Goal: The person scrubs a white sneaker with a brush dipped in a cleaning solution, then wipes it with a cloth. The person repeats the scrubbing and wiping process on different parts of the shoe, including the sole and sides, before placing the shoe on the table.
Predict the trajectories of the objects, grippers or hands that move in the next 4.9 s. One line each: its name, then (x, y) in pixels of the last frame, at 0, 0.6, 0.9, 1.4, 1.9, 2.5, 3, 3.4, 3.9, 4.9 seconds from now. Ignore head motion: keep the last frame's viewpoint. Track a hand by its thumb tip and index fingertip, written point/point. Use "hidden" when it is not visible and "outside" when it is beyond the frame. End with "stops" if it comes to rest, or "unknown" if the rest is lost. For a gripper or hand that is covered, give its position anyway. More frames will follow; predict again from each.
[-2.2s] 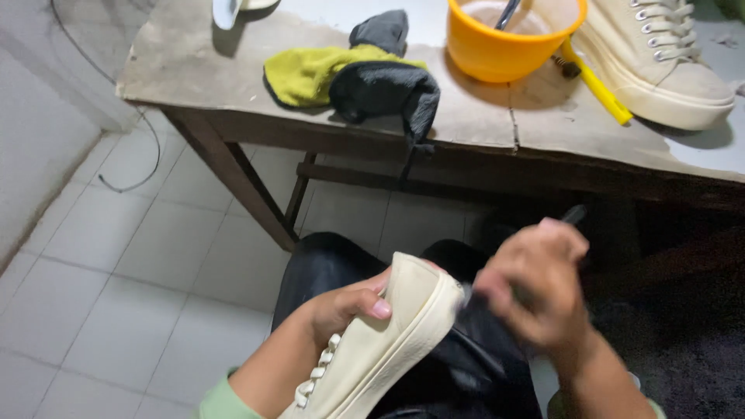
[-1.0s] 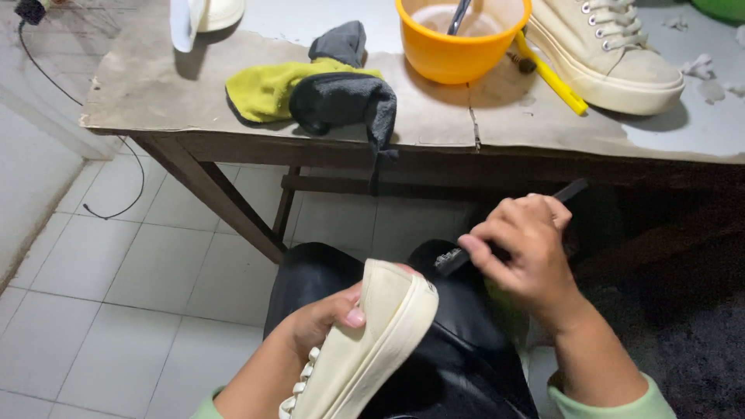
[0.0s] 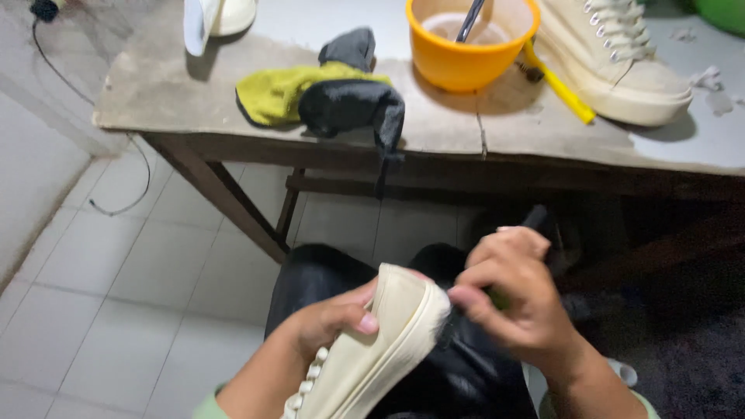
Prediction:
cream low-top sneaker: (372, 349) (363, 345) (353, 336) (337, 332) (340, 337) (345, 327) (355, 332) (357, 331) (351, 341) (364, 339)
black cleaning brush: (491, 274) (509, 285) (498, 300) (453, 269) (434, 308) (447, 304) (485, 238) (464, 286) (460, 247) (455, 269)
left hand: (375, 325)/(429, 287) (349, 363)/(417, 282) (341, 383)/(400, 286) (317, 368)/(380, 295) (315, 371)/(378, 303) (321, 358)/(382, 296) (334, 365)/(394, 301) (334, 362)/(394, 300) (329, 374)/(388, 312) (348, 373)/(401, 309)
right hand: (453, 292)/(460, 300) (470, 305)/(466, 301) (435, 341)/(442, 323) (416, 285)/(421, 286) (392, 354)/(391, 345) (379, 347)/(396, 335) (429, 256)/(443, 266) (410, 318)/(422, 318) (423, 260)/(431, 269) (405, 296)/(423, 300)

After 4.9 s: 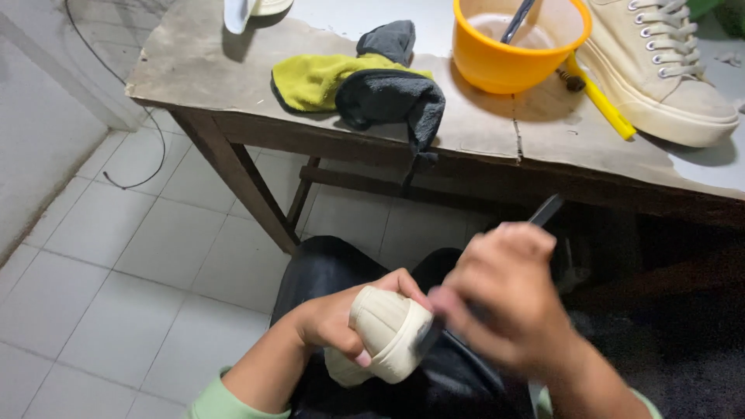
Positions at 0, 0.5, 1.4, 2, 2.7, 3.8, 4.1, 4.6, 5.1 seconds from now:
cream low-top sneaker: (384, 335) (386, 337) (379, 335) (367, 329) (362, 336) (387, 373) (386, 375) (390, 365) (391, 363)
black cleaning brush: (489, 275) (502, 226) (467, 259) (446, 288) (439, 282) (441, 334) (439, 319) (446, 329) (451, 342)
left hand: (367, 367)/(422, 309) (366, 371)/(422, 315) (358, 373)/(414, 299) (347, 362)/(414, 258) (343, 384)/(408, 280) outside/(422, 308) outside/(412, 341) outside/(416, 355) (383, 418)/(422, 356)
right hand: (436, 297)/(452, 302) (444, 245)/(467, 254) (429, 266)/(439, 275) (425, 274)/(435, 289) (428, 268)/(437, 285) (428, 322)/(438, 335) (425, 307)/(435, 322) (425, 315)/(438, 322) (436, 344)/(448, 345)

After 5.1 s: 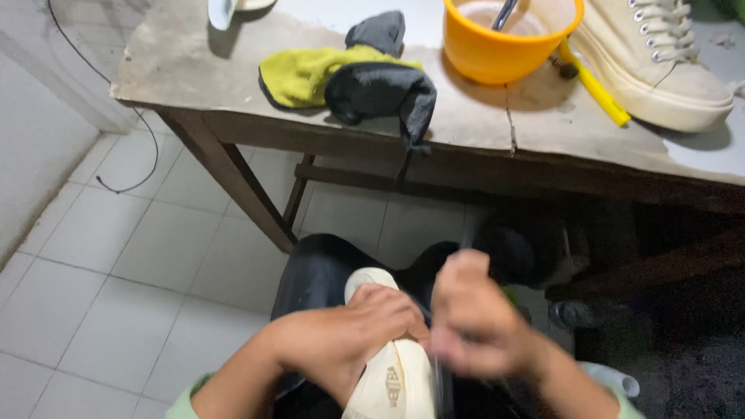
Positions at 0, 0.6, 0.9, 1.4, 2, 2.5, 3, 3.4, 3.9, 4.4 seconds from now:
cream low-top sneaker: (390, 361) (389, 366) (390, 364) (390, 363) (387, 354) (401, 225) (351, 200) (359, 242) (348, 243) (306, 201)
black cleaning brush: (448, 338) (447, 338) (443, 325) (464, 298) (482, 248) (584, 15) outside stops
yellow and grey cloth: (352, 78) (352, 78) (352, 78) (352, 78) (352, 78) (352, 78) (348, 33) (318, 120) (286, 131) (502, 200)
left hand: (384, 417)/(421, 353) (387, 409)/(417, 350) (385, 406)/(417, 350) (386, 410)/(424, 346) (376, 399)/(414, 315) (425, 244)/(425, 169) (380, 239)/(365, 159) (376, 211)/(369, 168) (306, 113)/(354, 111) (248, 122)/(323, 122)
right hand: (434, 341)/(446, 341) (428, 345)/(441, 347) (427, 313)/(438, 318) (439, 323)/(449, 324) (432, 261)/(453, 270) (533, 17)/(527, 24) (393, 25)/outside (365, 99)/(334, 96) (364, 183)/(335, 169) (497, 212)/(549, 156)

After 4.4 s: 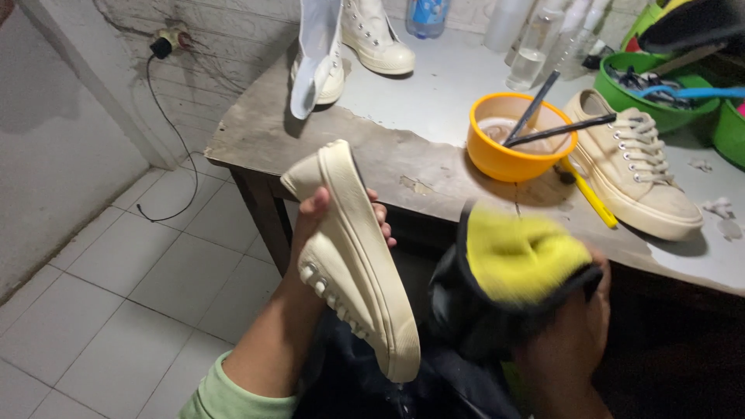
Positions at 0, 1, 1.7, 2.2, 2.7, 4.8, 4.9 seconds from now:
cream low-top sneaker: (355, 258) (298, 259) (367, 298) (411, 346) (393, 307) (526, 285) (515, 271)
yellow and grey cloth: (512, 277) (455, 298) (547, 272) (522, 256) hidden (378, 140) (378, 140)
left hand: (323, 195)/(375, 199) (218, 210)/(286, 178) (242, 277)/(349, 228) (377, 334)/(447, 286) (330, 333)/(435, 267) (406, 235)/(402, 256) (397, 227)/(396, 248)
right hand: (507, 286)/(552, 246) (497, 313)/(461, 281) (541, 303)/(525, 273) (530, 290)/(535, 295) unknown

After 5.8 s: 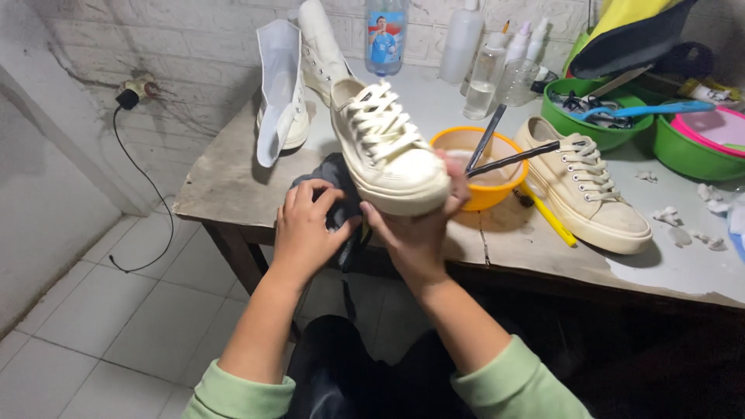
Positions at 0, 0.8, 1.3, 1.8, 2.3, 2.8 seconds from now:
cream low-top sneaker: (388, 149) (363, 150) (359, 146) (359, 146) (364, 150) (389, 157)
yellow and grey cloth: (335, 192) (309, 197) (379, 211) (252, 190) (272, 179) (301, 190)
left hand: (352, 223)/(344, 202) (288, 199)/(282, 208) (408, 280)/(399, 262) (307, 216)/(277, 187) (297, 183)/(290, 170) (289, 195)/(283, 178)
right hand: (365, 202)/(446, 167) (345, 215)/(373, 178) (426, 245)/(428, 181) (283, 259)/(278, 187) (373, 217)/(355, 185) (411, 256)/(407, 207)

